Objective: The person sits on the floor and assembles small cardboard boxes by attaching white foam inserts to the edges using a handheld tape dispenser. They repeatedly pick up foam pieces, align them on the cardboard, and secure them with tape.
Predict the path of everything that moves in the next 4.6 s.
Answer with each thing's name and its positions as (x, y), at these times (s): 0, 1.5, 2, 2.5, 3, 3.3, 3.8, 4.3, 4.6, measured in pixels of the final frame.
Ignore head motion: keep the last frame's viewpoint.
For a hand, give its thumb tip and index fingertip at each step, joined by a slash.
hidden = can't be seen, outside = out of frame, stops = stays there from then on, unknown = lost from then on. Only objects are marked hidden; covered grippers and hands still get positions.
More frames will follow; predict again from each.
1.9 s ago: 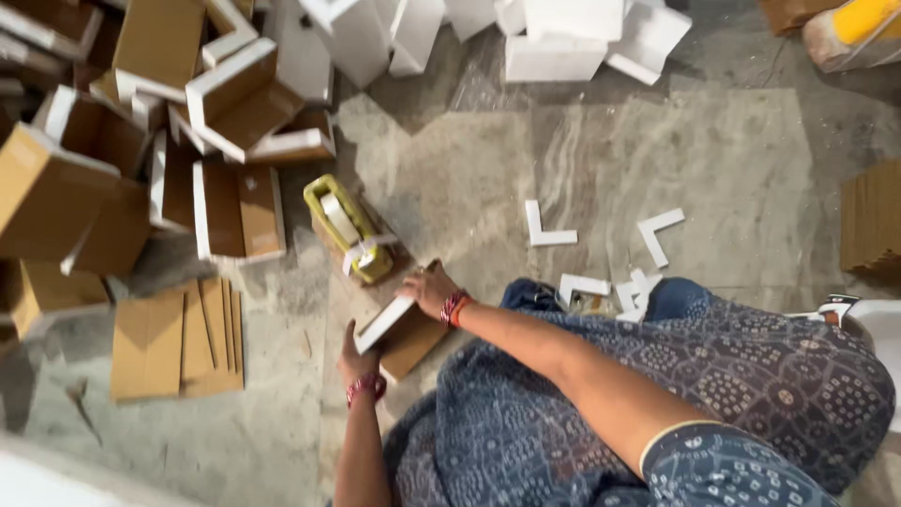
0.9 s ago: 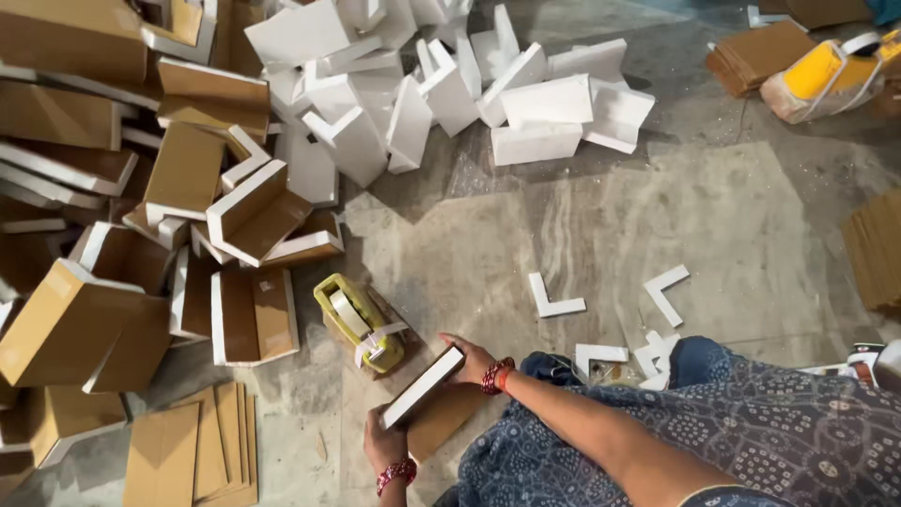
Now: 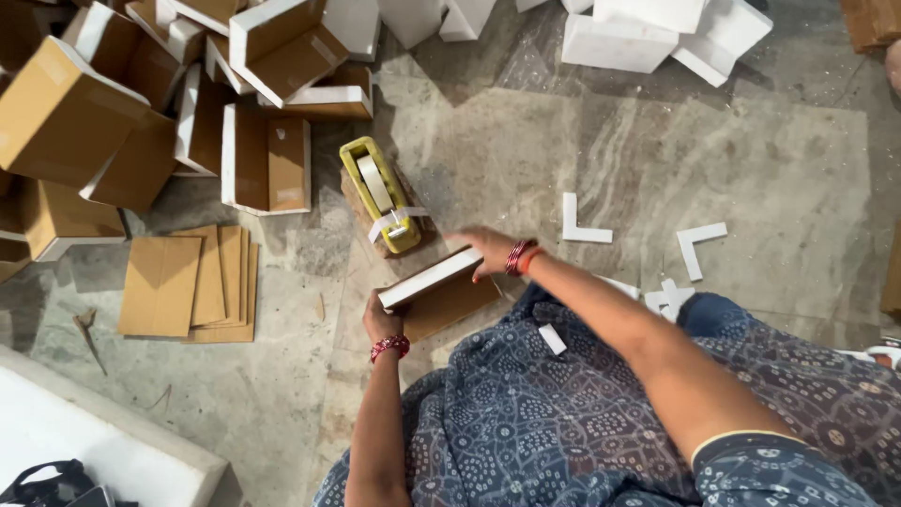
L-shaped white foam piece lined with brown cardboard: (439, 293) (426, 303) (427, 301) (433, 314) (430, 307) stops
left hand: (405, 300)/(388, 292) (415, 297)/(407, 273) (420, 295)/(417, 265) (426, 306)/(424, 278) (424, 301)/(419, 269) stops
right hand: (475, 275)/(452, 237) (441, 258)/(446, 262) (447, 259)/(449, 261) (437, 271)/(442, 271) (448, 266)/(445, 265) (446, 265)/(442, 262) (449, 262)/(439, 254) (409, 213)/(422, 217) (416, 226)/(425, 227)

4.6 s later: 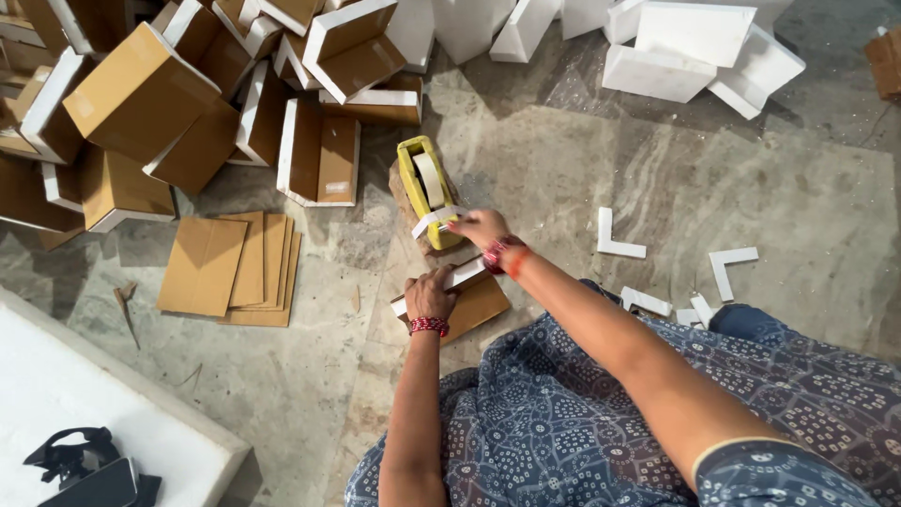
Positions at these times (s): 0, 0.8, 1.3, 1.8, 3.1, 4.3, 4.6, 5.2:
L-shaped white foam piece lined with brown cardboard: (459, 299) (458, 295) (463, 296) (470, 300) (490, 282) (507, 268) stops
left hand: (457, 291)/(450, 269) (454, 287)/(451, 264) (457, 290)/(452, 264) (465, 297)/(464, 271) (442, 294)/(434, 276) (468, 276)/(459, 254) (467, 280)/(465, 256) (468, 282)/(455, 265)
right hand: (450, 225)/(458, 226) (484, 276)/(492, 266) (482, 238)/(480, 238) (461, 255)/(474, 249) (529, 256)/(519, 241) (481, 292)/(482, 294) (475, 286)/(474, 290) (479, 280)/(483, 281)

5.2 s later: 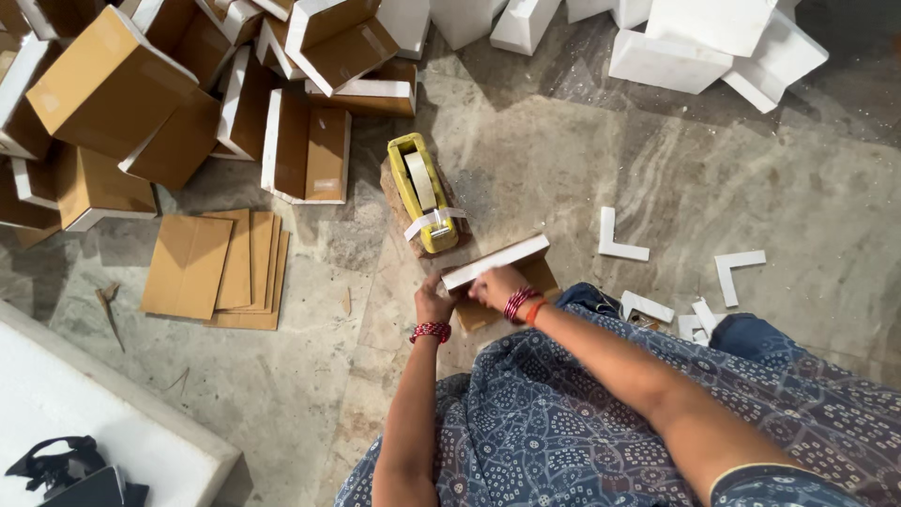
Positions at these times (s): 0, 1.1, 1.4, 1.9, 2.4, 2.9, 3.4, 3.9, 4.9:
L-shaped white foam piece lined with brown cardboard: (500, 277) (506, 294) (509, 288) (494, 297) (450, 306) (441, 297) stops
left hand: (460, 289)/(447, 270) (459, 296)/(456, 277) (483, 296)/(462, 280) (460, 287)/(446, 262) (441, 297)/(443, 266) (445, 286)/(444, 263) stops
right hand: (471, 287)/(475, 288) (461, 274)/(473, 274) (456, 252)/(460, 253) (488, 284)/(489, 272) (482, 326)/(502, 314) (458, 262)/(451, 252) (430, 212)/(434, 212) (478, 288)/(481, 290) (447, 230)/(450, 239)

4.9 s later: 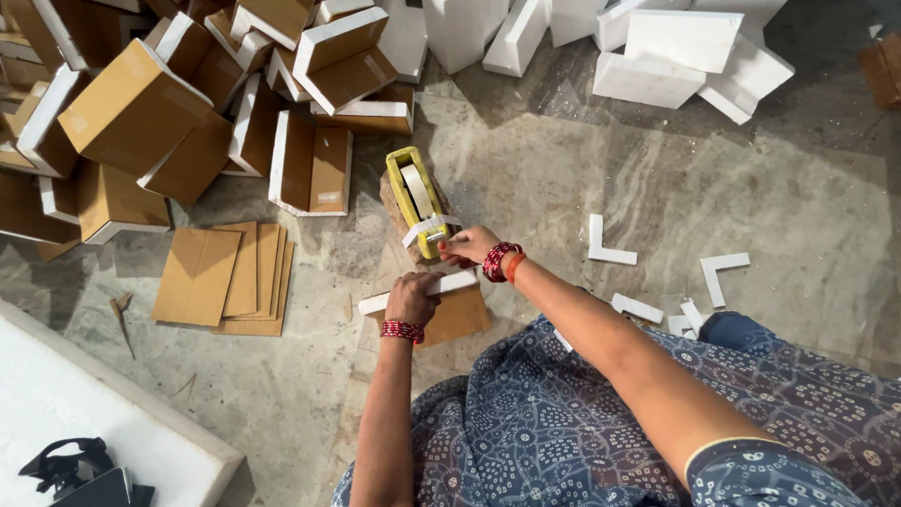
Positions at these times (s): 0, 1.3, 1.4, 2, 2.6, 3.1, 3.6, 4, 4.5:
L-shaped white foam piece lined with brown cardboard: (439, 307) (446, 323) (445, 316) (489, 281) (507, 274) (502, 276) (495, 280) (505, 282) (510, 288)
left hand: (438, 301)/(443, 277) (440, 316)/(438, 297) (417, 318)/(412, 299) (463, 287)/(452, 268) (467, 284)/(458, 266) (465, 288)/(457, 267) (466, 286)/(459, 269) (471, 290)/(459, 276) (475, 296)/(465, 278)
right hand: (442, 243)/(446, 251) (475, 301)/(464, 283) (476, 298)/(465, 280) (426, 216)/(436, 217) (477, 298)/(476, 300) (471, 291)/(472, 286) (438, 242)/(442, 244) (452, 268)/(468, 258) (467, 270)/(475, 268)

